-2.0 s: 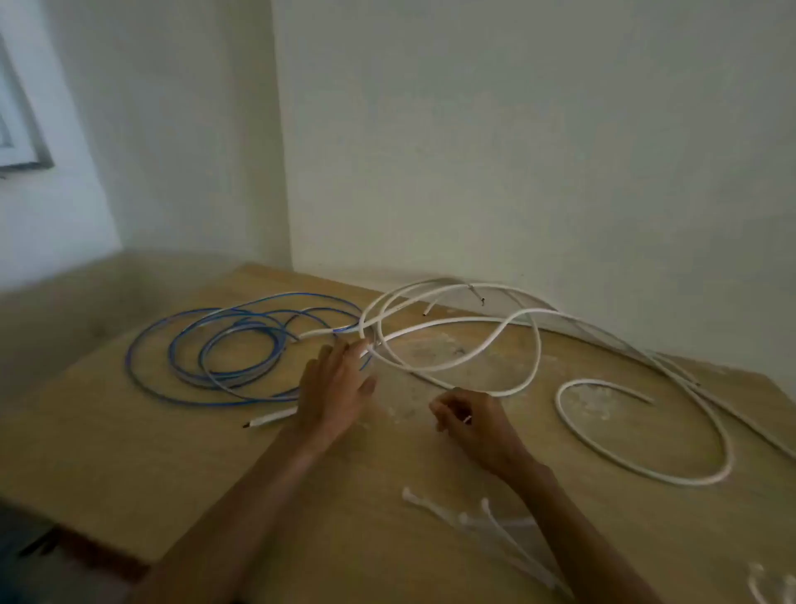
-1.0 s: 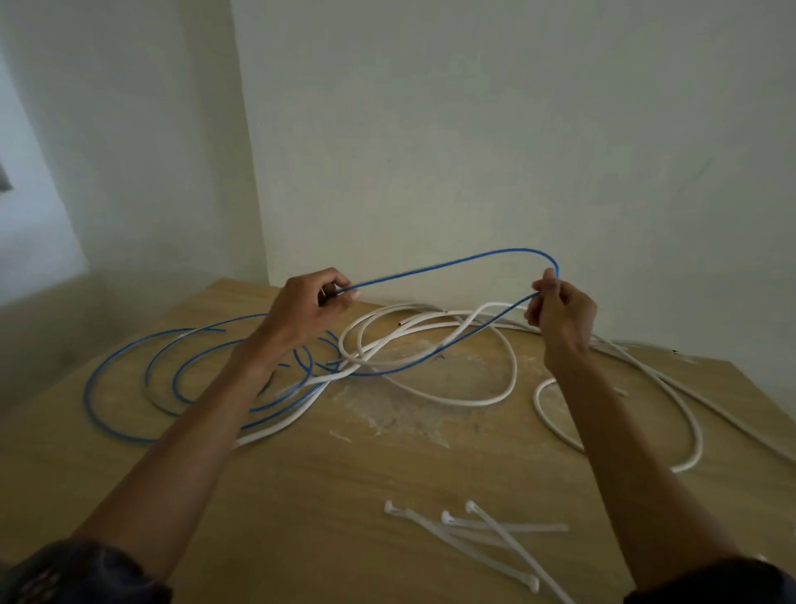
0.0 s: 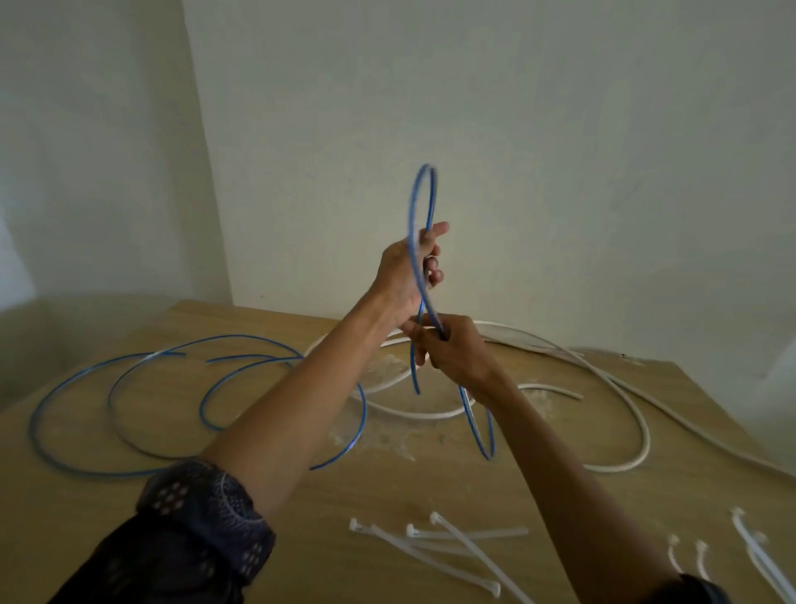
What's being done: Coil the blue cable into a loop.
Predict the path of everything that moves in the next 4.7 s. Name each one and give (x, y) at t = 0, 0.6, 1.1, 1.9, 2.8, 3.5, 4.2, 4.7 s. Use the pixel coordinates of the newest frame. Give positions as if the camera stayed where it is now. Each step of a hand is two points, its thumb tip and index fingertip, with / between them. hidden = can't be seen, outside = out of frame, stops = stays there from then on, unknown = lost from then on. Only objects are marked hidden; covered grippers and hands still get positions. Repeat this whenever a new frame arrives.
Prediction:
blue cable: (423, 286) (451, 334) (437, 346) (415, 374) (449, 374) (435, 391) (428, 342) (412, 384)
left hand: (436, 236)/(448, 235) (445, 377)/(444, 358) (375, 337)/(399, 341) (366, 322)/(368, 330) (388, 343)/(383, 367) (385, 346)/(386, 372) (393, 336)/(404, 356) (382, 336)/(382, 359)
right hand: (405, 324)/(406, 341) (438, 347)/(440, 375) (425, 388)/(421, 395) (457, 411)/(457, 416) (512, 384)/(511, 376) (536, 363)/(507, 359) (394, 374)/(403, 371) (425, 344)/(437, 335)

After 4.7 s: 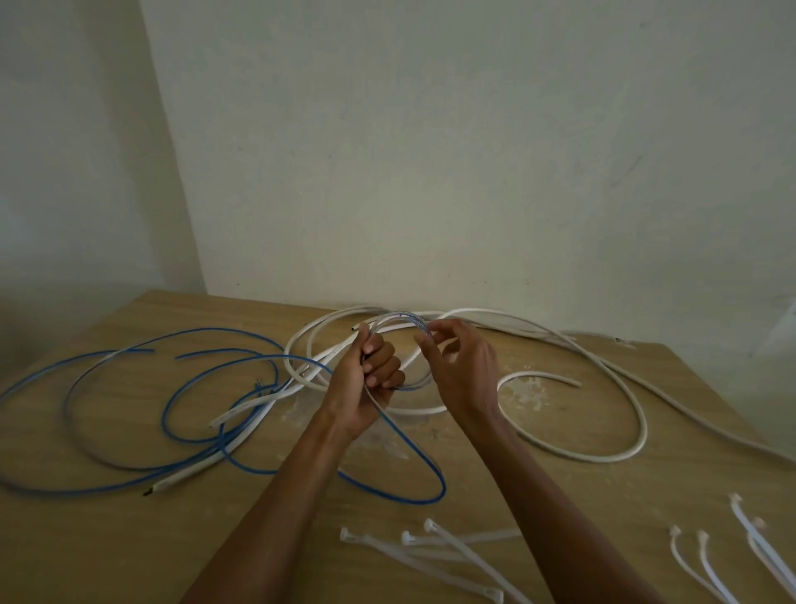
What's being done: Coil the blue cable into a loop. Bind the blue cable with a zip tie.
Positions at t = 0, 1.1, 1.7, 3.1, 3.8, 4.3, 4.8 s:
blue cable: (404, 380) (393, 364) (423, 367) (429, 429) (442, 419) (403, 410) (400, 413)
white zip tie: (480, 562) (480, 562) (480, 562) (480, 562) (480, 562) (480, 562) (454, 457)
left hand: (371, 327)/(372, 354) (347, 329)/(348, 341) (372, 336)/(376, 365) (426, 371)/(430, 398) (438, 368)/(432, 402) (388, 367)/(382, 393) (376, 371)/(374, 395)
right hand: (418, 336)/(430, 326) (457, 368)/(460, 364) (475, 363)/(473, 347) (443, 375)/(432, 383) (460, 369)/(457, 385) (428, 519)/(439, 509) (454, 394)/(454, 410)

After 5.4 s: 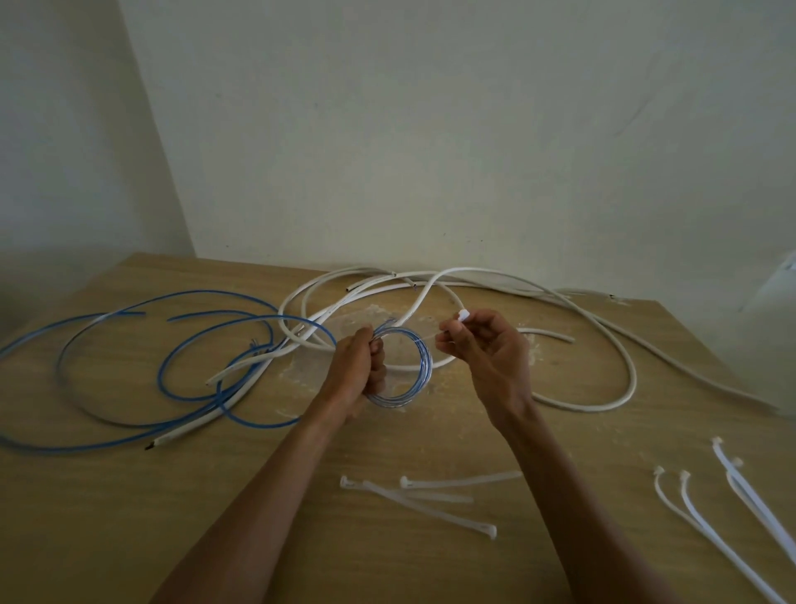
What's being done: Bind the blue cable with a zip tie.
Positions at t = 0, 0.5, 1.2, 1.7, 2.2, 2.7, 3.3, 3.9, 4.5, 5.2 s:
blue cable: (398, 366) (402, 374) (404, 374) (399, 369) (391, 358) (407, 364) (420, 376) (421, 368) (422, 381) (428, 401)
white zip tie: (459, 324) (401, 366) (395, 329) (388, 328) (423, 344) (401, 364) (435, 332) (440, 352) (434, 350) (436, 367)
left hand: (370, 335)/(371, 352) (389, 329)/(395, 355) (391, 332)/(400, 347) (383, 325)/(394, 329) (362, 321)/(365, 322) (397, 333)/(406, 351) (433, 341)/(431, 341) (437, 348)/(434, 344) (429, 347)/(430, 353) (437, 346)/(448, 351)
right hand: (452, 329)/(454, 321) (403, 373)/(409, 368) (400, 377)/(402, 370) (415, 354)/(421, 337) (455, 332)/(462, 340) (390, 376)/(402, 368) (445, 335)/(455, 332) (446, 336)/(450, 326) (439, 339)/(437, 336) (439, 342)/(436, 340)

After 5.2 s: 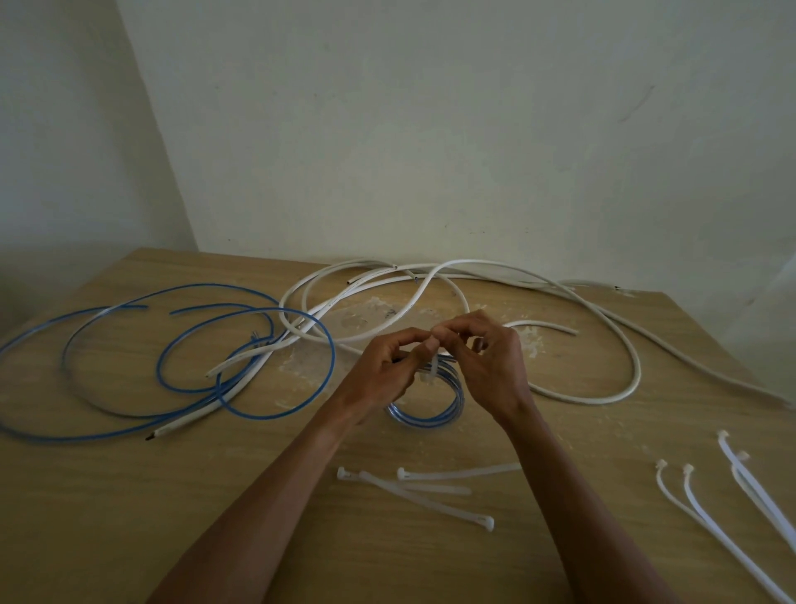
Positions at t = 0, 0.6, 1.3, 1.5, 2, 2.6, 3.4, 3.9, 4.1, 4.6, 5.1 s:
blue cable: (425, 394) (425, 398) (442, 409) (444, 410) (455, 414) (451, 414) (418, 382) (393, 371) (397, 386) (391, 415) (393, 412)
white zip tie: (434, 359) (443, 337) (458, 337) (459, 335) (468, 337) (470, 341) (419, 312) (406, 316) (416, 330) (417, 350) (422, 336)
left hand: (435, 338)/(447, 343) (432, 343)/(447, 359) (450, 357)/(443, 371) (452, 358)/(443, 374) (468, 356)/(456, 376) (466, 362)/(453, 377) (393, 319)/(398, 335) (372, 322)/(381, 347) (380, 336)/(389, 365) (390, 354)/(386, 378) (389, 355)/(392, 370)
right hand: (437, 334)/(434, 332) (453, 317)/(449, 318) (463, 317)/(459, 315) (463, 316)/(459, 316) (475, 316)/(467, 320) (478, 316)/(468, 328) (451, 322)/(427, 338) (417, 339)/(411, 334) (422, 355)/(419, 356) (412, 370)/(411, 379) (401, 370)/(400, 369)

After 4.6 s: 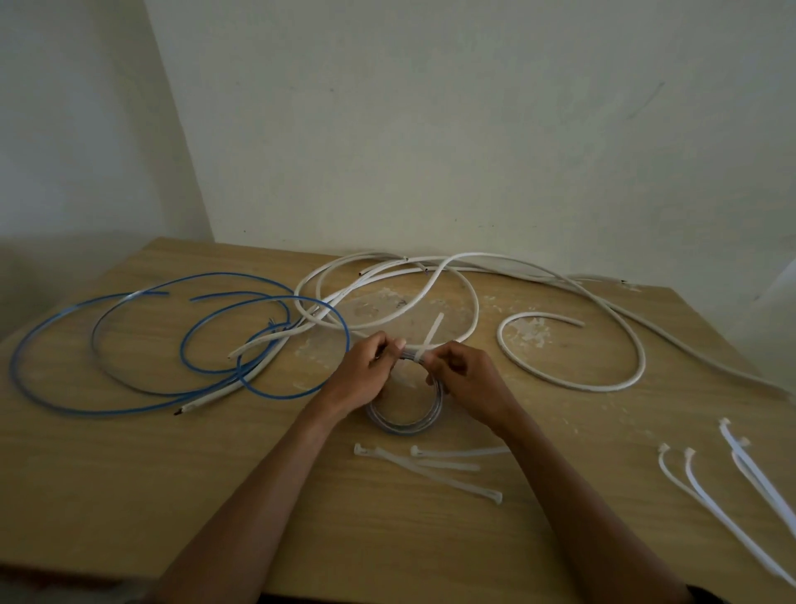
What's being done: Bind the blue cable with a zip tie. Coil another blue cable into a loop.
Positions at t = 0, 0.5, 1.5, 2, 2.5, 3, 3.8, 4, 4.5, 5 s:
blue cable: (405, 395) (407, 392) (318, 421) stops
white zip tie: (430, 335) (434, 322) (335, 352) (334, 360) stops
blue cable: (265, 341) (265, 341) (263, 278) (299, 244) (360, 290) (381, 267) (433, 315) (415, 309) (436, 270) (415, 282)
left hand: (404, 339)/(399, 362) (403, 340)/(405, 355) (247, 286)/(251, 285) (274, 238)/(288, 237) (315, 252)/(336, 278) (348, 223)/(351, 232) (360, 285)/(346, 276) (414, 224)/(418, 248) (316, 173)/(312, 198) (353, 236)/(360, 246)
right hand: (425, 355)/(423, 364) (414, 354)/(413, 353) (326, 369)/(347, 385) (340, 255)/(318, 281) (426, 249)/(406, 266) (500, 266)/(475, 276) (529, 277)/(507, 278) (467, 269)/(457, 266) (475, 287)/(474, 296) (465, 301)/(453, 285)

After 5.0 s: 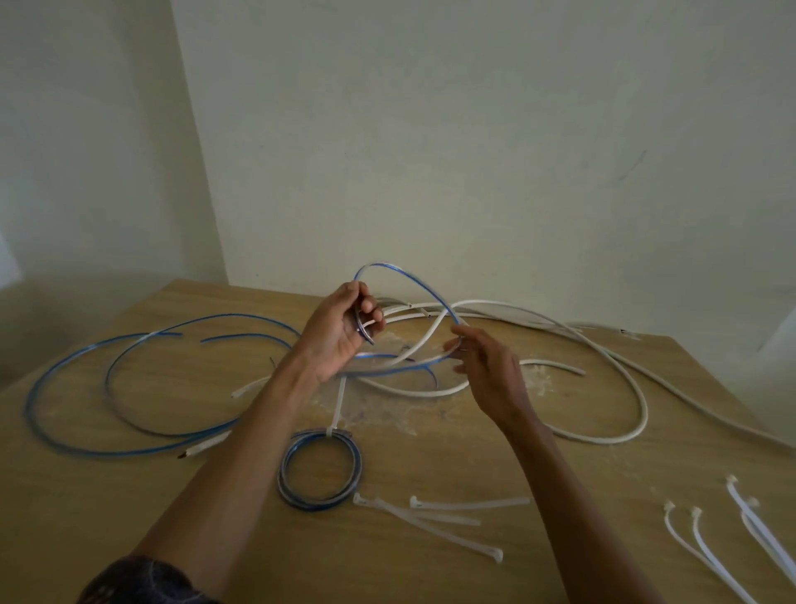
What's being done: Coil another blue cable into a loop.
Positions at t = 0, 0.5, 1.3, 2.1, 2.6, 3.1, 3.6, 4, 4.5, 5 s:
blue cable: (417, 330) (432, 335) (429, 335) (417, 336) (421, 311) (424, 314) (428, 341) (449, 344) (435, 376) (434, 376)
left hand: (359, 287)/(365, 297) (361, 304)/(372, 316) (381, 298)/(394, 326) (368, 307)/(355, 327) (338, 300)/(321, 317) (356, 309)/(348, 324) (358, 311)/(359, 330) (414, 330)/(425, 363) (412, 335)/(410, 362) (418, 343)/(414, 367)
right hand: (465, 350)/(453, 334) (492, 325)/(472, 344) (462, 339)/(487, 322) (533, 343)/(525, 338) (504, 337)/(497, 341) (496, 345)/(478, 325) (453, 348)/(446, 361) (423, 357)/(417, 380) (447, 353)/(471, 378) (457, 348)/(470, 373)

